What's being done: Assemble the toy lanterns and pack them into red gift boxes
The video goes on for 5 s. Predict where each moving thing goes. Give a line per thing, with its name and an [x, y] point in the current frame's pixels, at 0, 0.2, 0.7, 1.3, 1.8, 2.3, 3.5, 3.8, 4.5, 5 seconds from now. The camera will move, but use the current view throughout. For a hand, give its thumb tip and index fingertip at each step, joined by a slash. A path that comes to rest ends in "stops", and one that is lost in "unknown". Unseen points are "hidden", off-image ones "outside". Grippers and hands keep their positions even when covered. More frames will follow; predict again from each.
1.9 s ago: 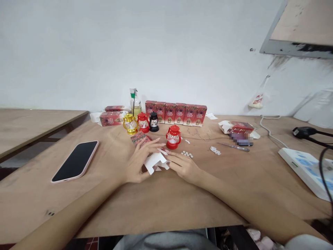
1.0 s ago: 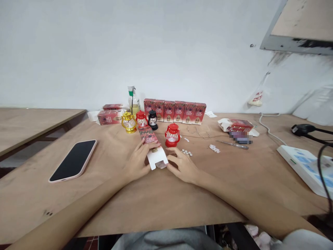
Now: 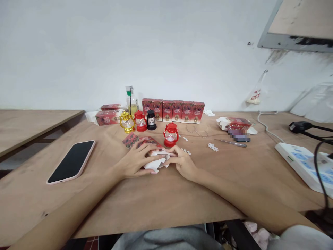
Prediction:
left hand: [156, 172]/[165, 156] [156, 164]/[165, 155] [154, 168]/[161, 147] [152, 158]/[157, 145] [151, 154]/[155, 146] [151, 155]/[155, 145] [152, 156]/[155, 144] [155, 155]/[156, 150] [157, 161]/[159, 147] [156, 165]/[160, 158]
right hand: [175, 159]/[163, 166] [171, 160]/[160, 167] [168, 168]/[157, 168] [169, 166]/[159, 164] [169, 166]/[160, 163] [168, 165]/[158, 160] [165, 162]/[162, 152] [166, 162]/[164, 152] [170, 152]/[169, 146] [165, 162]/[166, 157]

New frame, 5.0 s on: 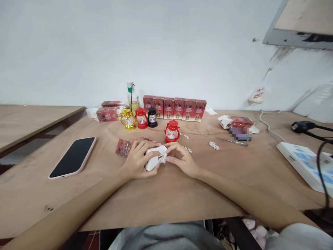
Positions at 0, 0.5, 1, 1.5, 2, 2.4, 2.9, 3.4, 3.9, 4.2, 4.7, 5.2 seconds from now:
red gift box: [148, 153] [150, 154] [153, 158] [159, 143] [154, 144] [155, 149] [162, 145] [162, 147] [163, 149] stops
red toy lantern: [172, 132] [172, 132] [172, 132] [172, 132] [172, 132] [172, 133] [187, 110] [164, 118] [161, 128] [162, 135] [165, 142] [164, 142]
left hand: [157, 163]/[161, 156] [160, 164]/[163, 154] [165, 172]/[166, 164] [168, 172]/[163, 141] [156, 152]/[140, 128] [154, 155]/[153, 131] [164, 157]/[150, 131] unknown
right hand: [166, 160]/[166, 155] [162, 162]/[168, 150] [164, 174]/[161, 148] [167, 165]/[168, 150] [168, 168]/[159, 164] [170, 138]/[177, 119] [182, 113]/[193, 99] [163, 119]/[167, 107] [156, 139]/[160, 117] [160, 139]/[163, 134] [176, 126]/[177, 113] [166, 129]/[166, 108]

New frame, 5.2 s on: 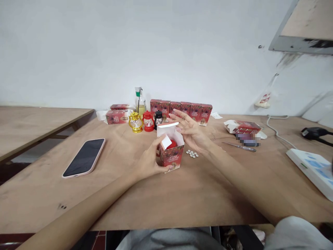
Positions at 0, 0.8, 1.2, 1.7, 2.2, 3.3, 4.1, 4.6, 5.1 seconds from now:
red gift box: [171, 153] [170, 151] [171, 150] [220, 114] hidden [217, 116] stops
black toy lantern: [158, 119] [158, 119] [158, 119] [158, 119] [158, 119] [158, 119] [197, 119] [202, 126] [199, 134]
left hand: [171, 167]/[163, 135] [173, 164]/[168, 141] [172, 170]/[170, 149] stops
right hand: [175, 132]/[175, 112] [169, 141]/[167, 140] [170, 153]/[171, 147] [217, 121]/[216, 98] unknown

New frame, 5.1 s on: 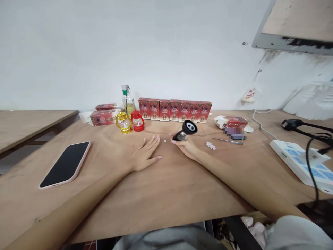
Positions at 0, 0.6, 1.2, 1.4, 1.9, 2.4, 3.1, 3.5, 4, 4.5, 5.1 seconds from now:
black toy lantern: [185, 131] [180, 139] [178, 142] [178, 142] [177, 143] [168, 151] [171, 149] [172, 147] [172, 147] [171, 150] [172, 147]
silver button battery: hidden hidden hidden hidden [152, 147] [168, 157] [170, 152] [172, 149] [172, 149] hidden hidden
silver button battery: hidden hidden hidden hidden hidden hidden hidden hidden [149, 146] [167, 150] [172, 149]
left hand: [161, 156]/[161, 139] [156, 150]/[151, 148] [154, 147]/[150, 148] [155, 149]/[150, 148] [156, 147]/[152, 147] [171, 159]/[166, 158] [161, 152]/[161, 150] [149, 142]/[146, 144] [152, 145]/[148, 146] [164, 151]/[165, 148] [154, 141]/[154, 140]
right hand: [173, 142]/[175, 135] [168, 148]/[171, 140] [168, 150]/[170, 141] [168, 150]/[170, 141] [167, 149]/[171, 143] [170, 153]/[168, 148] [168, 151]/[170, 147] [167, 150]/[170, 147] [166, 151]/[168, 145] [166, 151]/[168, 146] [166, 151]/[170, 146]

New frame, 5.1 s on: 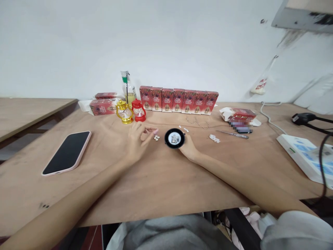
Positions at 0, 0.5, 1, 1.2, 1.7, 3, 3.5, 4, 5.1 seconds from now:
black toy lantern: [174, 138] [174, 138] [173, 139] [171, 142] [170, 143] [171, 144] [170, 143] hidden [169, 148]
silver button battery: hidden [153, 136] [154, 129] [162, 135] [170, 144] hidden hidden hidden hidden
left hand: [156, 132]/[155, 131] [156, 137]/[151, 138] [153, 129]/[151, 130] [159, 136]/[158, 134] [165, 145]/[167, 144] [172, 145]/[165, 139] [169, 144]/[169, 136] [226, 150]/[226, 150] [195, 133]/[203, 138]

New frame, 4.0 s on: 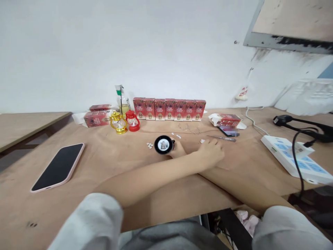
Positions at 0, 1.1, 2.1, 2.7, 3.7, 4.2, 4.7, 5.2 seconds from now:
black toy lantern: hidden [162, 156] [166, 144] [167, 143] [166, 143] stops
small white battery cover: hidden [182, 144] [165, 140] [163, 139] [163, 126] [165, 140] [164, 143] [165, 145]
left hand: [215, 154]/[216, 154] [183, 140]/[191, 144] [159, 140]/[165, 142] [159, 138]/[163, 143] [160, 124]/[162, 130] [165, 139]/[166, 136] [166, 141]/[170, 146] [165, 141]/[170, 147]

